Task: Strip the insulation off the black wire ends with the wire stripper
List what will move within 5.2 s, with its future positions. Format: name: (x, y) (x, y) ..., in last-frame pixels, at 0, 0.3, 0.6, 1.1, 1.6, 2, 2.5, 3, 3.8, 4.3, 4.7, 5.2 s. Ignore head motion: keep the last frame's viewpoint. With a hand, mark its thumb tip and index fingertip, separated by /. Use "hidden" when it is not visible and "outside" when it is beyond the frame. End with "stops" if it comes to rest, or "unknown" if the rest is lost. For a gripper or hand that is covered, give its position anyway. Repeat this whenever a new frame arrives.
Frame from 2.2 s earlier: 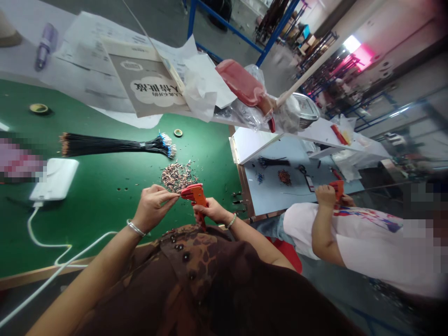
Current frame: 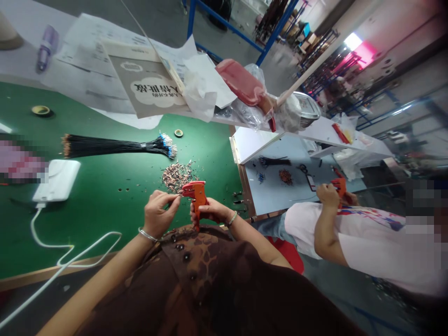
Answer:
orange wire stripper: (199, 195) (199, 195) (198, 196) (199, 194) (201, 194) (203, 193) (197, 212) (197, 212) (199, 212) (203, 190) (200, 193) (200, 193)
thin black wire: (178, 195) (178, 195) (179, 195) (179, 194) (179, 195) (172, 195) (177, 200) (170, 217) (171, 210) (182, 196) (189, 195) (190, 196)
left hand: (180, 198)/(180, 199) (180, 197)/(180, 200) (180, 198)/(181, 198) (179, 198)/(181, 198) (179, 200)/(182, 199) (172, 199)/(173, 199) (177, 205)/(178, 205) (169, 220)/(170, 224) (171, 210)/(172, 212) (184, 199)/(184, 201) (191, 199)/(192, 200) (191, 202)/(191, 203)
right hand: (200, 210)/(192, 210) (201, 211)/(193, 211) (201, 213)/(193, 212) (199, 208)/(195, 211) (195, 207)/(198, 208) (198, 205)/(197, 205) (188, 205)/(188, 204) (208, 186)/(211, 197) (207, 218)/(206, 209) (203, 210)/(196, 201) (197, 214)/(193, 203) (195, 211)/(193, 204)

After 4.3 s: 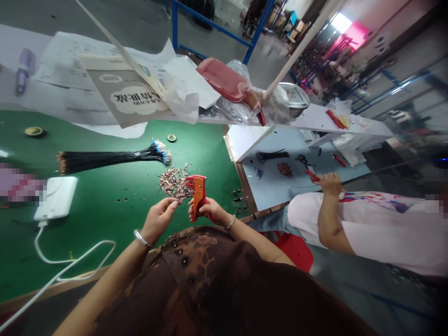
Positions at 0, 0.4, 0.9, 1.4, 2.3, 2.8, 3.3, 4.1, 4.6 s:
thin black wire: (177, 200) (184, 199) (185, 199) (187, 199) (172, 196) (173, 195) (169, 192) (174, 196) (173, 196)
left hand: (179, 203)/(180, 205) (186, 203)/(188, 203) (186, 205)/(187, 206) (188, 204)/(189, 205) (172, 200)/(175, 198) (174, 198)/(177, 197) (166, 196)/(171, 193) (174, 200)/(176, 201) (173, 200)/(175, 201)
right hand: (200, 211)/(192, 204) (194, 216)/(189, 206) (190, 214)/(189, 207) (190, 208)/(194, 211) (194, 211)/(188, 210) (194, 205)/(190, 212) (191, 205)/(194, 208) (197, 207)/(191, 211) (195, 206)/(191, 211)

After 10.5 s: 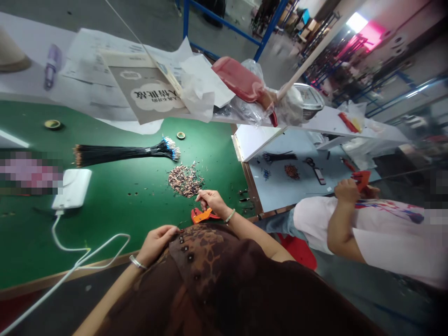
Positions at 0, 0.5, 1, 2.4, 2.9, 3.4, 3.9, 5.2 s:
orange wire stripper: (203, 216) (203, 215) (205, 209) (193, 205) stops
thin black wire: (178, 230) (171, 221) (172, 210) (174, 202) (173, 203) (174, 204) (172, 204) (175, 198)
left hand: (178, 229)/(179, 233) (173, 220)/(174, 211) (173, 213)/(173, 213) (174, 206)/(175, 203) (175, 208)/(178, 206) (176, 208)/(178, 208) (175, 207)/(176, 210) (175, 202)/(176, 200)
right hand: (199, 189)/(197, 200) (213, 222)/(211, 206) (213, 217)/(212, 211) (191, 222)/(186, 214) (197, 220)/(190, 219) (197, 221)/(196, 222) (193, 216)/(196, 218) (198, 217)/(191, 217)

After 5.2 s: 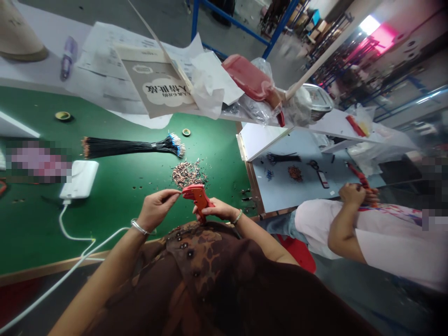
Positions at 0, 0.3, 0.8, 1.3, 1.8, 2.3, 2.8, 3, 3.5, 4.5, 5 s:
orange wire stripper: (199, 198) (199, 197) (199, 197) (199, 197) (202, 200) (200, 213) (200, 213) (200, 213) (202, 212) (214, 195) (212, 193)
thin black wire: (180, 192) (180, 194) (180, 196) (180, 197) (178, 197) (184, 200) (189, 207) (186, 208) (175, 209) (200, 195) (204, 194)
left hand: (180, 196)/(181, 195) (182, 198)/(182, 196) (183, 200)/(182, 200) (184, 201)/(182, 201) (179, 200)/(178, 199) (182, 204)/(183, 202) (187, 211)/(189, 211) (184, 211)/(185, 211) (173, 211)/(173, 214) (199, 198)/(198, 200) (204, 199)/(203, 197)
right hand: (202, 212)/(195, 212) (201, 212)/(195, 213) (202, 209)/(200, 216) (199, 210)/(203, 214) (202, 211)/(206, 208) (194, 202)/(192, 203) (191, 202)/(193, 209) (202, 191)/(203, 199) (209, 213)/(210, 198) (212, 216)/(203, 201) (209, 213)/(204, 206)

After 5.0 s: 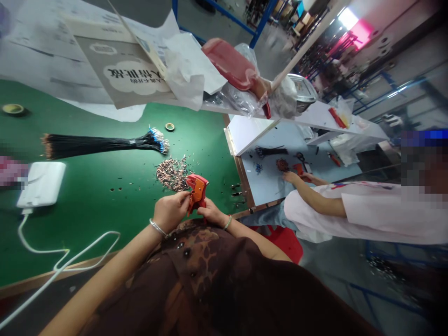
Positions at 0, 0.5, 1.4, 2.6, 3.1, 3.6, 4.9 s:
orange wire stripper: (198, 190) (199, 191) (204, 186) (206, 189) stops
thin black wire: (190, 192) (192, 194) (180, 195) (186, 189) (187, 190) (183, 187) (181, 191)
left hand: (190, 197)/(189, 195) (192, 200)/(190, 201) (180, 198)/(180, 198) (189, 193)/(187, 193) (188, 194)/(187, 195) (181, 191)/(182, 187) (183, 193)/(181, 196)
right hand: (196, 212)/(191, 205) (193, 203)/(194, 205) (202, 196)/(198, 192) (205, 204)/(197, 205) (202, 201)/(200, 208) (200, 202)/(203, 206) (202, 205)/(197, 203)

